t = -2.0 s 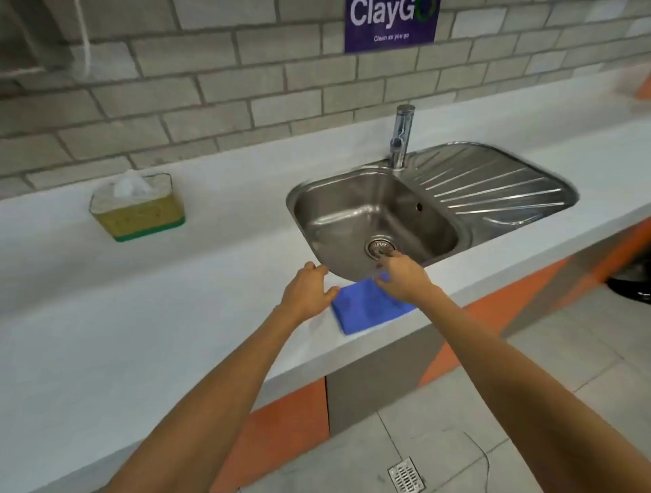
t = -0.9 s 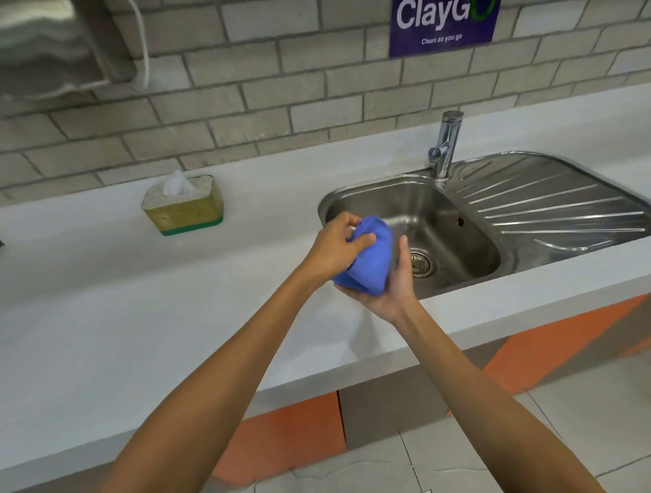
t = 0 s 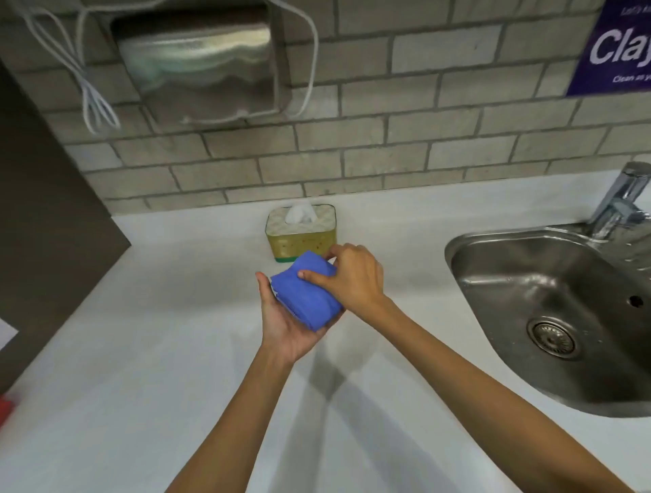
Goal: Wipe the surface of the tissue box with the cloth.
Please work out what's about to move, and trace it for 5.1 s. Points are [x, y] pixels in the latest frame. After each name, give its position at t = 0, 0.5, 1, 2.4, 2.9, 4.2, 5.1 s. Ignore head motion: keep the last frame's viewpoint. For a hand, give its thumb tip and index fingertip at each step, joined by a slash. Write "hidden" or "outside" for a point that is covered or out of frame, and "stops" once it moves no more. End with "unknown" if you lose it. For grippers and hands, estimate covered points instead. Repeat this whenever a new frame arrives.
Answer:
blue cloth: [305, 292] [253, 275] [257, 239] [256, 248] [272, 241] [305, 246] [310, 256]
yellow-green tissue box: [302, 233] [302, 233] [304, 232] [307, 259] [311, 257] [317, 259] [317, 258]
left hand: [267, 267]/[324, 264] [255, 264]/[260, 266] [267, 232]/[263, 240] [265, 237]/[266, 249] [289, 240]/[275, 229] [326, 251]/[319, 225] [327, 259]/[320, 245]
right hand: [298, 270]/[322, 259] [338, 235]/[342, 245] [333, 224]/[338, 226] [331, 227]/[339, 233] [329, 235]/[329, 240] [339, 233]/[343, 242] [340, 234]/[353, 245]

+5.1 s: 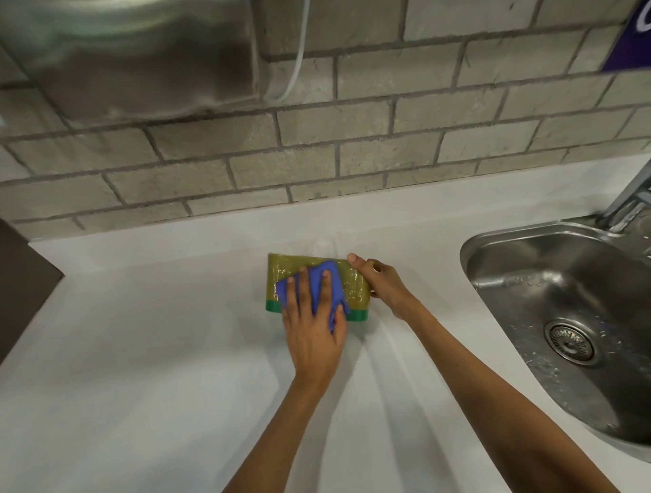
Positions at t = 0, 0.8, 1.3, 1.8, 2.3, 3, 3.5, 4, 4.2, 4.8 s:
blue cloth: [312, 293] [342, 302] [314, 291] [309, 291] [288, 314] [284, 315] [280, 290] [289, 307] [288, 303] [292, 277]
yellow-green tissue box: [317, 287] [320, 284] [320, 287] [321, 286] [311, 282] [325, 290] [342, 293] [343, 294] [348, 301] [350, 301]
left hand: [337, 296]/[322, 275] [355, 332]/[372, 300] [338, 302]/[328, 269] [336, 299]/[310, 278] [311, 291]/[290, 294] [307, 300]/[280, 300] [299, 284]/[286, 274] [317, 298]/[288, 278] [315, 284]/[291, 276] [314, 256]/[295, 266]
right hand: [346, 256]/[359, 265] [347, 255]/[353, 274] [348, 257]/[363, 262] [342, 264]/[365, 261] [340, 284]/[349, 269] [301, 362]/[318, 320] [393, 286]/[408, 265] [386, 294]/[380, 275] [396, 284]/[393, 277] [387, 277]/[386, 292]

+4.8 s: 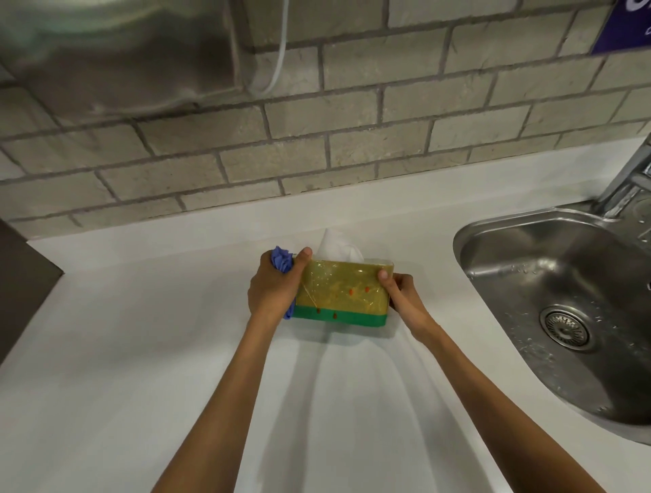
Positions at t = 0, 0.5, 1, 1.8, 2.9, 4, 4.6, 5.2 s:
blue cloth: [283, 268] [313, 276] [320, 280] [303, 269] [347, 293] [346, 299] [278, 258] [298, 296]
yellow-green tissue box: [341, 291] [345, 284] [346, 282] [344, 282] [333, 280] [325, 277] [329, 280] [317, 280]
left hand: [304, 246]/[287, 257] [343, 282]/[328, 262] [342, 294]/[337, 268] [324, 272]/[314, 249] [367, 304]/[360, 276] [361, 323]/[373, 307] [281, 261]/[268, 242] [306, 301]/[286, 276]
right hand: [375, 266]/[378, 281] [379, 259]/[359, 276] [381, 259]/[363, 277] [377, 262]/[362, 281] [380, 258]/[361, 284] [362, 252]/[369, 281] [351, 256]/[371, 270] [361, 262]/[366, 272]

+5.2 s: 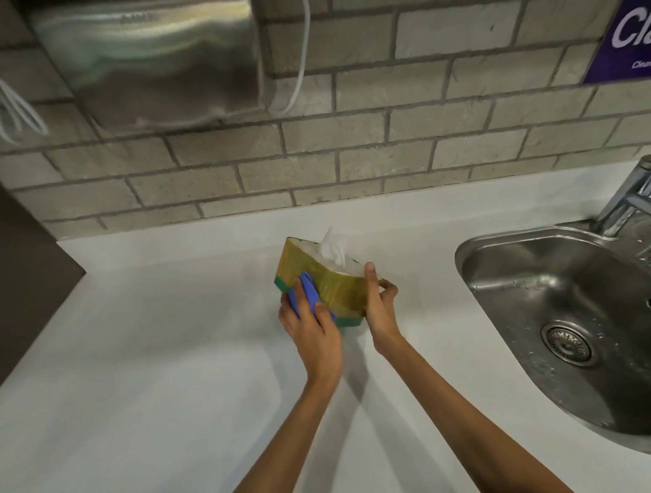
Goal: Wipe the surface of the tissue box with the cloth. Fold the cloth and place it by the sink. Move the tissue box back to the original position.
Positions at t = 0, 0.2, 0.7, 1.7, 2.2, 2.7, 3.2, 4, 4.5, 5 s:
blue cloth: [306, 296] [294, 294] [290, 324] [322, 358] [388, 368] [569, 453] outside outside stops
left hand: [314, 300]/[296, 278] [292, 291]/[284, 285] [280, 293]/[278, 303] [306, 320]/[343, 336] [363, 366]/[373, 359] [526, 462]/[503, 422] [598, 456]/[579, 458] [548, 396]/[521, 387] [342, 309]/[345, 315] [284, 293]/[284, 298]
right hand: [366, 266]/[371, 278] [358, 275]/[370, 277] [311, 308]/[334, 296] [329, 369]/[325, 323] [418, 328]/[420, 327] [620, 414]/[614, 412] outside [631, 392]/[620, 386] [409, 278]/[404, 284] [355, 249]/[364, 248]

